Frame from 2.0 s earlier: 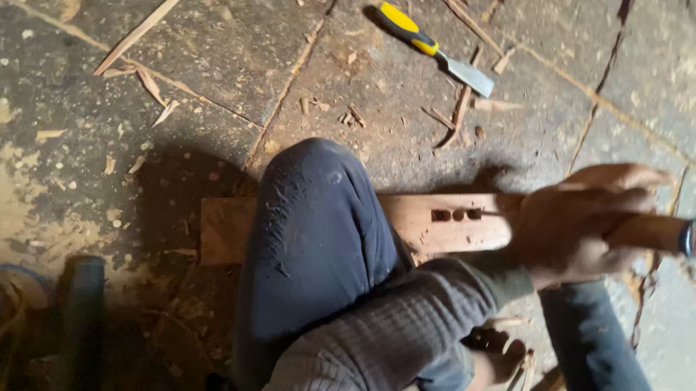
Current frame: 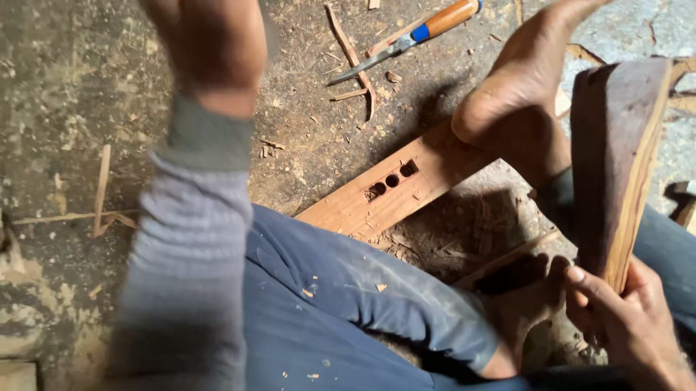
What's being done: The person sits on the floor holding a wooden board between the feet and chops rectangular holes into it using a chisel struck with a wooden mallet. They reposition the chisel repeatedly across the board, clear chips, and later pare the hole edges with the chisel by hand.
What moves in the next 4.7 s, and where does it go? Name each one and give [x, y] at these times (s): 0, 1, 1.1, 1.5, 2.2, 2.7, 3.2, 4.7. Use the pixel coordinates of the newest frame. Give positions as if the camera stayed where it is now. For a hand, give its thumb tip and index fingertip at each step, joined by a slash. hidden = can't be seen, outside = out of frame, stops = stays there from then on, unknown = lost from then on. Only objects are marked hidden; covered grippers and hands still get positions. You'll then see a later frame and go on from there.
yellow and black handled wide chisel: hidden [428, 116] [435, 124] [544, 66] [358, 93] [370, 101] [392, 102] [527, 63]
wooden club mallet: [616, 179] [576, 87] [568, 68] [597, 188] [619, 190] hidden hidden [606, 169]
left hand: outside [483, 116]/[451, 128] [485, 133]/[468, 141] [578, 60]/[564, 75] [404, 58]/[386, 82] [421, 70]/[400, 102] [448, 86]/[415, 112] [574, 53]/[550, 77]
right hand: [577, 274]/[592, 282] [436, 120]/outside [474, 118]/[585, 15] [555, 276]/[563, 276] [557, 289]/[565, 293] [493, 72]/outside [462, 77]/outside [563, 264]/[566, 261]

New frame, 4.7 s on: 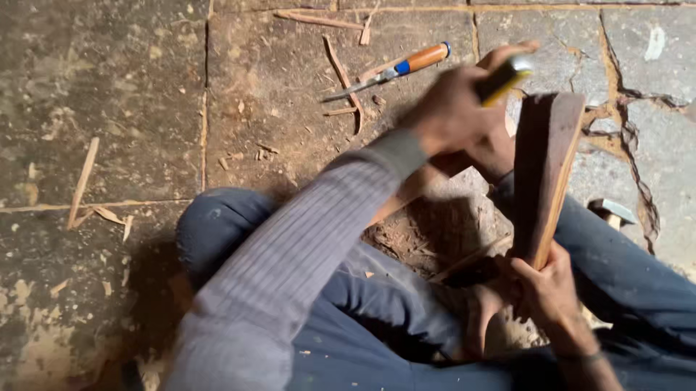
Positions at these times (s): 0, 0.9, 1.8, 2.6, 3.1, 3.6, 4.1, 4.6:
yellow and black handled wide chisel: [487, 92] [381, 128] [412, 121] [429, 146] [429, 135] [451, 146] [409, 259] [377, 103]
wooden club mallet: [544, 185] [554, 192] hidden [524, 150] [557, 197] [574, 222] [588, 221] [626, 264]
left hand: [520, 85]/[504, 102] [423, 110]/[394, 135] [455, 125]/[426, 135] [470, 145]/[442, 158] [460, 145]/[434, 151] [477, 165]/[454, 168] [437, 287]/[453, 276] [432, 80]/[405, 100]
right hand: [514, 262]/[517, 260] [513, 267]/[524, 274] [417, 132]/[534, 39] [516, 243]/[640, 153] [432, 72]/[521, 12] [533, 291]/[538, 291] [538, 293]/[543, 301] [460, 100]/[513, 73]

